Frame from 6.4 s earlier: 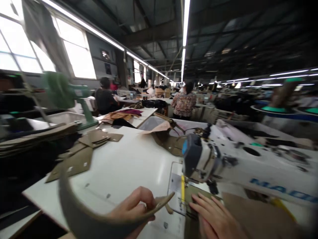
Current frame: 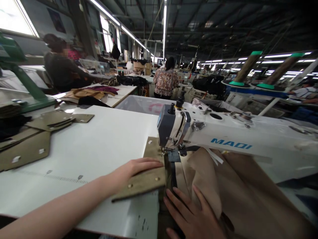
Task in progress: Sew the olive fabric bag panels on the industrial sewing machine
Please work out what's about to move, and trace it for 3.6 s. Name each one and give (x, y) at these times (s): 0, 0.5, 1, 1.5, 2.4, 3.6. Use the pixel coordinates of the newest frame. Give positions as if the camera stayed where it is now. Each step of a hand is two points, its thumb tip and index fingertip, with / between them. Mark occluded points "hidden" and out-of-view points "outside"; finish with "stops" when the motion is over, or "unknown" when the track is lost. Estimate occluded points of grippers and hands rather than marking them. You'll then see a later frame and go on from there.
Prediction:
olive bag with handles and beige lining: (204, 189) (209, 212) (208, 209) (194, 179) (186, 158) (193, 160)
olive flap panel with metal snaps: (147, 171) (150, 192) (150, 187) (152, 175) (153, 162) (155, 146)
left hand: (153, 196)/(165, 176) outside outside/(165, 234) (145, 228)/(165, 218) (155, 186)/(166, 175) (152, 160)/(161, 161)
right hand: (168, 224)/(165, 200) (173, 222)/(165, 200) (170, 227)/(165, 204) (177, 210)/(165, 203) (170, 170)/(165, 164) (170, 165)/(167, 155)

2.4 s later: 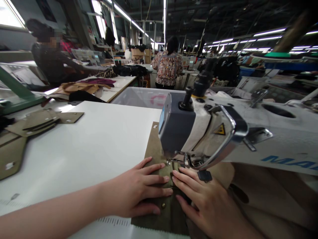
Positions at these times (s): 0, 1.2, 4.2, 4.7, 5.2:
olive bag with handles and beige lining: (214, 193) (216, 181) (143, 130) stops
olive flap panel with metal snaps: (155, 173) (157, 154) (115, 132) stops
left hand: (159, 214)/(173, 194) (153, 175)/(166, 175) (88, 120)/(106, 120) (126, 146)/(150, 147) (142, 172)/(169, 183)
right hand: (180, 191)/(171, 179) (179, 177)/(173, 162) unknown

